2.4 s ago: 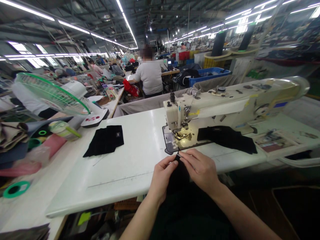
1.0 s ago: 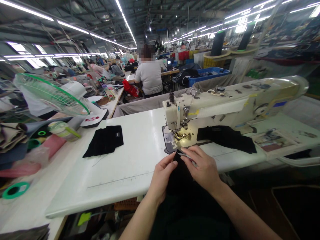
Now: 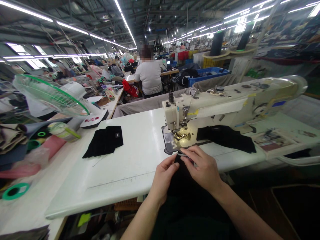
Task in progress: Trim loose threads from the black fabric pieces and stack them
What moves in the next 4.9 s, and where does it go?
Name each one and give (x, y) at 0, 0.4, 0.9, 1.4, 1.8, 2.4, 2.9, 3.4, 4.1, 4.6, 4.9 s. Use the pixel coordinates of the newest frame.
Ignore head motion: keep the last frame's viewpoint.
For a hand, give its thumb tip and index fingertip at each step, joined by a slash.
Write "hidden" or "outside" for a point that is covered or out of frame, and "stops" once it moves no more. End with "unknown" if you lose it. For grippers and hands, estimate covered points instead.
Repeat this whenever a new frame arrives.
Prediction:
left hand: (180, 164)/(180, 154) (179, 163)/(178, 153) (181, 164)/(180, 154) (178, 164)/(178, 152) (179, 164)/(179, 153) (178, 159)/(180, 156) (179, 160)/(181, 160) (179, 160)/(181, 164) (177, 158)/(180, 158) (177, 159)/(180, 160) (178, 160)/(180, 162)

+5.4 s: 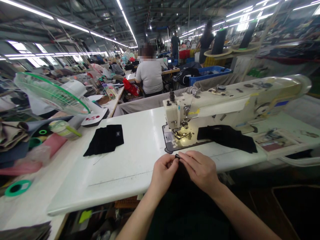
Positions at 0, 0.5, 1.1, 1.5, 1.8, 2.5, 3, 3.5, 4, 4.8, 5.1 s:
black fabric piece: (181, 175) (181, 174) (181, 174) (181, 174) (180, 175) (181, 176) (183, 181) (184, 181) (184, 182) (176, 170) (177, 169)
thread snips: (186, 161) (188, 159) (188, 159) (189, 157) (187, 160) (186, 160) (183, 166) (188, 159) (189, 161) (186, 169) (184, 158)
left hand: (178, 159)/(180, 165) (179, 158)/(182, 158) (179, 159)/(182, 160) (179, 159)/(182, 160) (179, 158)/(182, 157) (180, 159)/(182, 163) (181, 167)/(185, 168) (185, 165)/(184, 172) (185, 166)/(182, 174) (177, 156)/(178, 155) (175, 156)/(176, 154)
right hand: (184, 160)/(178, 154) (185, 158)/(180, 150) (184, 158)/(180, 150) (186, 157)/(180, 151) (184, 159)/(179, 152) (184, 158)/(179, 153) (184, 162)/(179, 162) (183, 158)/(184, 161) (183, 160)/(182, 163) (180, 167)/(178, 163) (182, 159)/(178, 151)

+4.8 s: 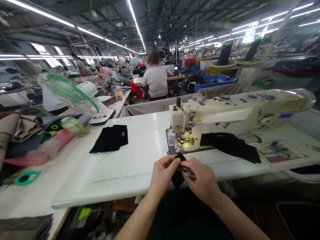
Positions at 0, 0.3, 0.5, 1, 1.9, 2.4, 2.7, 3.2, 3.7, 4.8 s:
black fabric piece: (178, 173) (179, 172) (179, 173) (180, 175) (182, 174) (181, 175) (182, 167) (178, 172) (169, 169) (190, 180)
thread snips: (189, 173) (187, 161) (187, 162) (188, 162) (193, 158) (194, 157) (203, 153) (197, 153) hidden (196, 158)
left hand: (181, 159)/(181, 158) (179, 159)/(180, 157) (179, 160)/(180, 158) (180, 160)/(181, 158) (180, 161)/(180, 163) (180, 160)/(179, 164) (184, 166)/(183, 156) (170, 156)/(173, 154) (166, 153)/(166, 156) (185, 166)/(185, 169)
right hand: (183, 170)/(181, 166) (185, 162)/(182, 155) (183, 162)/(181, 156) (185, 161)/(183, 155) (189, 158)/(188, 152) (185, 159)/(184, 156) (186, 154)/(186, 156) (190, 154)/(190, 165) unknown

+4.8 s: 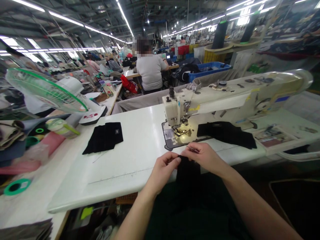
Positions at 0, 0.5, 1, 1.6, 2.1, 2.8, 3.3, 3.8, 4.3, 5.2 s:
black fabric piece: (187, 173) (184, 174) (183, 174) (183, 175) (183, 175) (183, 171) (182, 174) (180, 164) (179, 171) (179, 162)
thread snips: (193, 150) (187, 157) (186, 157) (186, 156) (187, 158) (189, 151) (184, 158) (214, 134) (196, 148) (203, 145)
left hand: (182, 159)/(183, 161) (178, 155)/(178, 156) (177, 155)/(178, 156) (178, 155)/(179, 157) (178, 154)/(179, 156) (179, 155)/(180, 156) (178, 158)/(179, 162) (175, 155)/(174, 160) (177, 155)/(174, 160) (172, 152)/(178, 148)
right hand: (182, 151)/(188, 157) (182, 156)/(179, 148) (181, 157)/(177, 150) (181, 155)/(178, 148) (182, 156)/(178, 149) (184, 151)/(182, 145) (183, 157)/(181, 159) (203, 133)/(203, 139) (187, 148)/(187, 153) (190, 142)/(190, 148)

